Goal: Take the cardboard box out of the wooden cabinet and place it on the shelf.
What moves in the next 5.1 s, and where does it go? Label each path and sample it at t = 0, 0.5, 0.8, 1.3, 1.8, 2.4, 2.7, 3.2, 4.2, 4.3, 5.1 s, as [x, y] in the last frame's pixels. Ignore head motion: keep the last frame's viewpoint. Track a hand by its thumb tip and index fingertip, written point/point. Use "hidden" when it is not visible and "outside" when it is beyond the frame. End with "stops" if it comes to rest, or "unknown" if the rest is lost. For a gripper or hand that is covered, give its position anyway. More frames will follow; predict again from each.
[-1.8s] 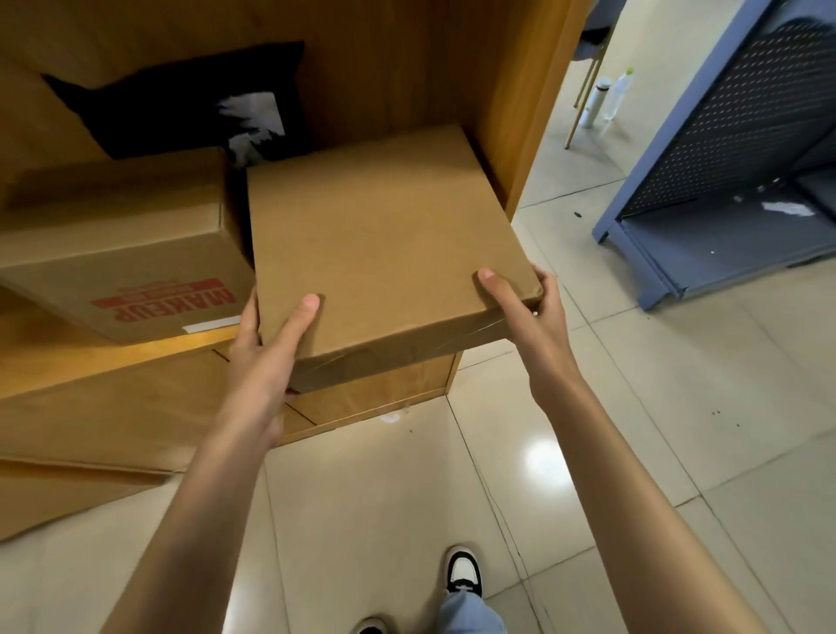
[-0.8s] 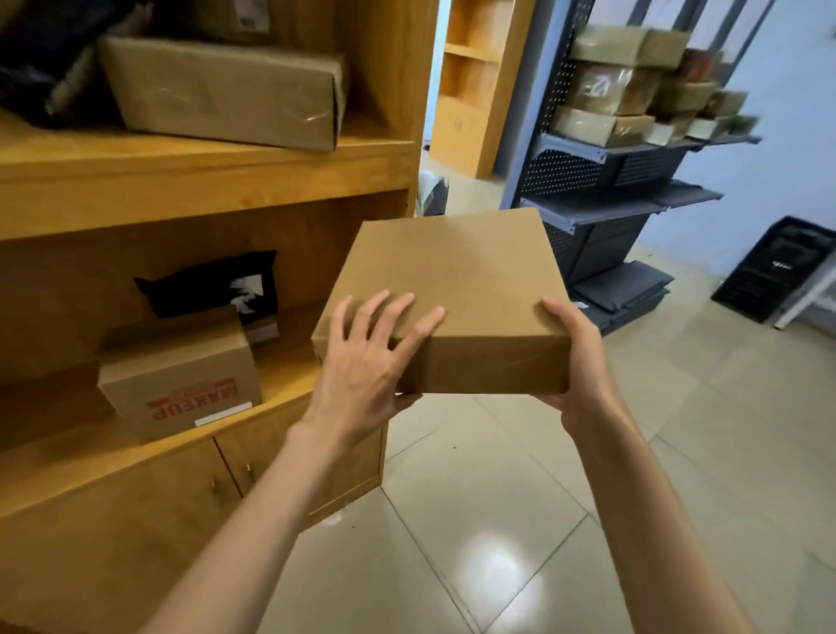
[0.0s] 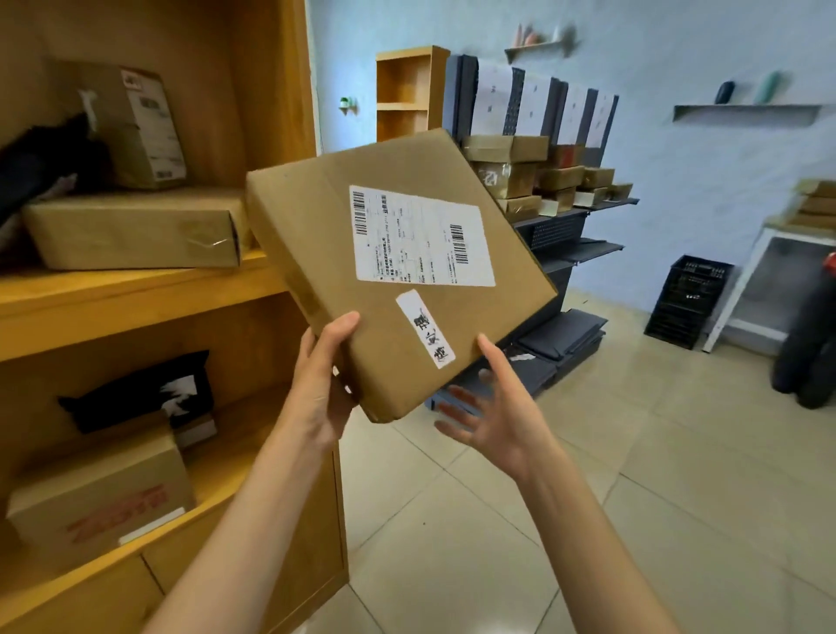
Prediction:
flat cardboard box with slanted shipping label: [402, 268] [453, 268] [445, 252] [432, 284] [497, 271] [686, 250] [774, 257] [708, 246] [725, 199] [723, 200] [708, 190]
left hand: [356, 318]/[353, 308] [387, 337]/[359, 322] [399, 332]/[328, 330] [343, 292]/[306, 291] [451, 336]/[422, 316] [559, 290]/[568, 289] [629, 301]/[641, 299] [619, 270]/[624, 266] [677, 214]/[679, 212] [681, 216]/[679, 210] [683, 199]/[671, 195]
right hand: [469, 341]/[464, 363] [491, 328]/[469, 341] [427, 331]/[419, 339] [513, 338]/[498, 339] [554, 325]/[576, 335] [799, 331]/[799, 323] outside [786, 308]/[792, 298] [763, 230]/[768, 226] [761, 227]/[765, 226] [737, 206]/[739, 207]

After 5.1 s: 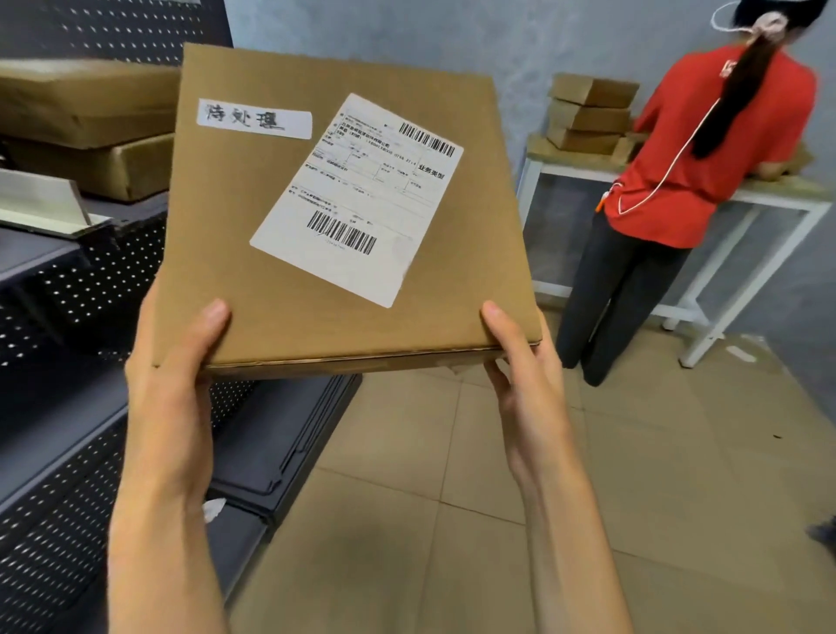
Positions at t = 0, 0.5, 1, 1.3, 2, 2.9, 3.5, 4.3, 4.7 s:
flat cardboard box with slanted shipping label: [347, 216] [400, 125] [383, 85] [351, 61] [298, 41] [279, 51] [281, 56] [304, 68] [304, 68]
left hand: [218, 308]/[198, 250] [344, 164]/[306, 150] [346, 121]/[315, 110] [320, 87]/[293, 80] [276, 64]/[239, 62] [243, 61]/[226, 72] [250, 60]/[222, 62] [284, 132]/[266, 132] [323, 185]/[311, 192]
right hand: [486, 313]/[495, 273] [453, 175]/[456, 173] [424, 128]/[419, 127] [390, 97]/[391, 95] [318, 69]/[319, 62] [290, 60]/[282, 57] [291, 58]/[286, 60] [311, 126]/[302, 120] [312, 163]/[296, 159]

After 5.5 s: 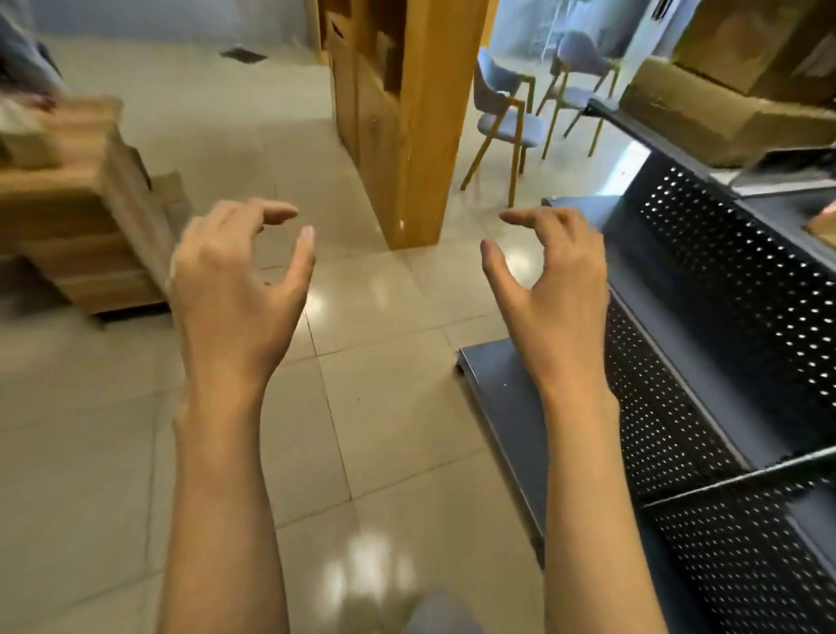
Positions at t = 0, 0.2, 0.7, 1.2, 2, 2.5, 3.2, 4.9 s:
left hand: [302, 221]/[289, 209] [257, 188]/[247, 181] [183, 14]/[172, 15] outside outside outside outside outside
right hand: [487, 239]/[501, 217] [404, 195]/[413, 181] [280, 32]/[284, 25] outside outside outside outside unknown

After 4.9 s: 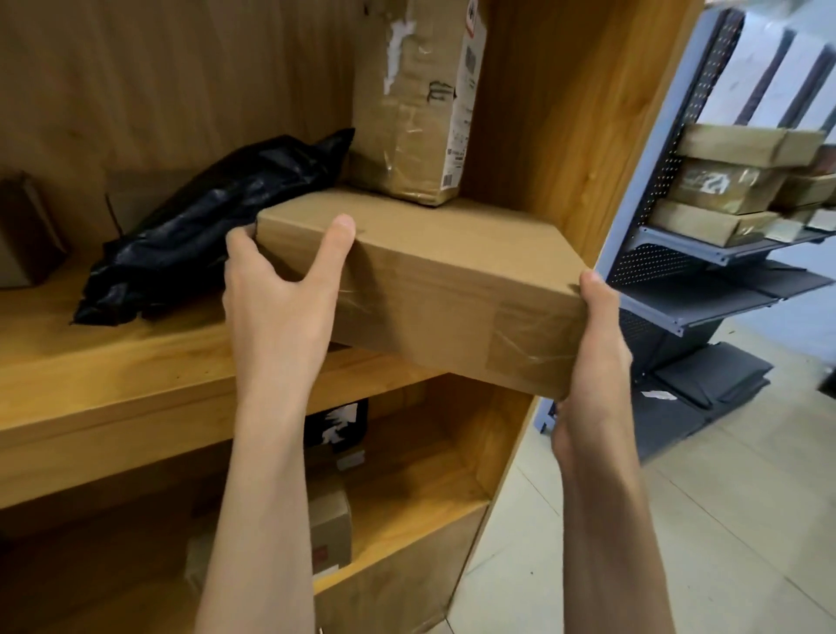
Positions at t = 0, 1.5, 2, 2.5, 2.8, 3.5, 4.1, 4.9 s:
flat creased cardboard box with corner shipping label: [425, 281] [324, 273] [407, 374] [607, 460] [782, 390] [683, 346] [747, 398] [765, 351]
long black plastic mailer bag: [196, 229] [129, 126] [124, 290] [187, 460] stops
left hand: [341, 213]/[270, 213] [206, 164]/[98, 161] [308, 399]/[34, 287] [522, 579]/[540, 462] [720, 595]/[573, 375] [582, 567]/[507, 479] [465, 495]/[479, 439] outside/[519, 414]

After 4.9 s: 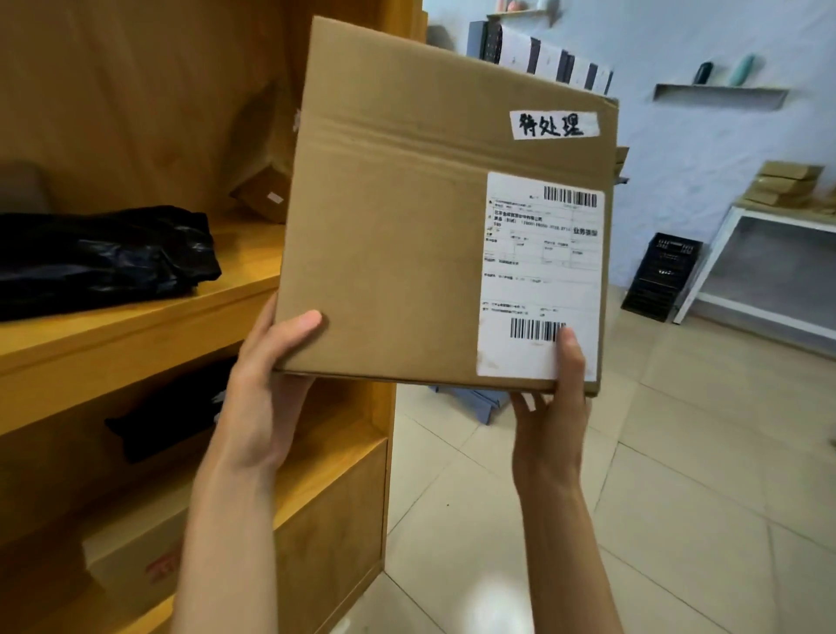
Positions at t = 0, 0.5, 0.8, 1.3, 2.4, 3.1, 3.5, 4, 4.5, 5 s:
flat creased cardboard box with corner shipping label: [447, 216] [429, 252] [460, 271] [605, 255] [746, 200] [738, 182] [711, 178] [695, 169] [689, 168] [680, 157]
left hand: [328, 322]/[323, 277] [302, 359]/[303, 307] [345, 344]/[345, 316] [509, 301]/[497, 283] [689, 223]/[681, 221] [697, 197]/[691, 196] [676, 192]/[671, 190] [662, 182]/[664, 179] [665, 178]/[663, 176] [667, 166]/[657, 165]
right hand: [558, 330]/[561, 320] [551, 358]/[536, 338] [577, 374]/[565, 353] [697, 344]/[678, 330] [808, 239]/[797, 245] [778, 210]/[769, 211] [745, 202]/[738, 204] [723, 186]/[721, 188] [713, 183]/[709, 186] [700, 170]/[692, 173]

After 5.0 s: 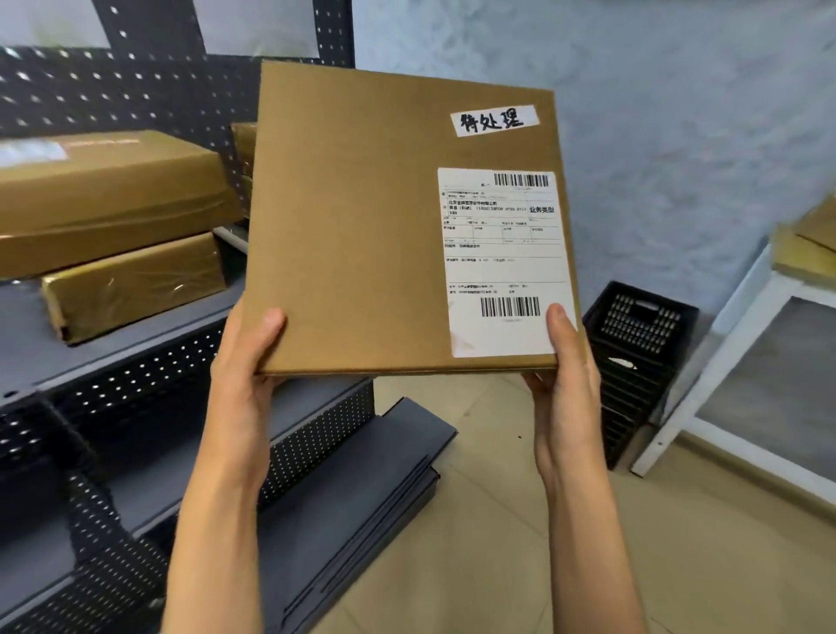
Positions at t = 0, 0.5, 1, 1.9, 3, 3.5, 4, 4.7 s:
flat creased cardboard box with corner shipping label: [410, 225] [410, 104] [401, 62] [372, 62] [383, 84] [383, 84] hidden hidden
left hand: [281, 314]/[283, 275] [329, 173]/[320, 148] [359, 106]/[318, 92] [351, 52]/[318, 76] [341, 108]/[302, 93] [323, 182]/[287, 182] unknown
right hand: [547, 314]/[541, 289] [500, 166]/[498, 158] [463, 102]/[459, 96] [410, 68]/[405, 54] [415, 101]/[420, 84] [380, 160]/[369, 145] [271, 472]/[213, 438] unknown

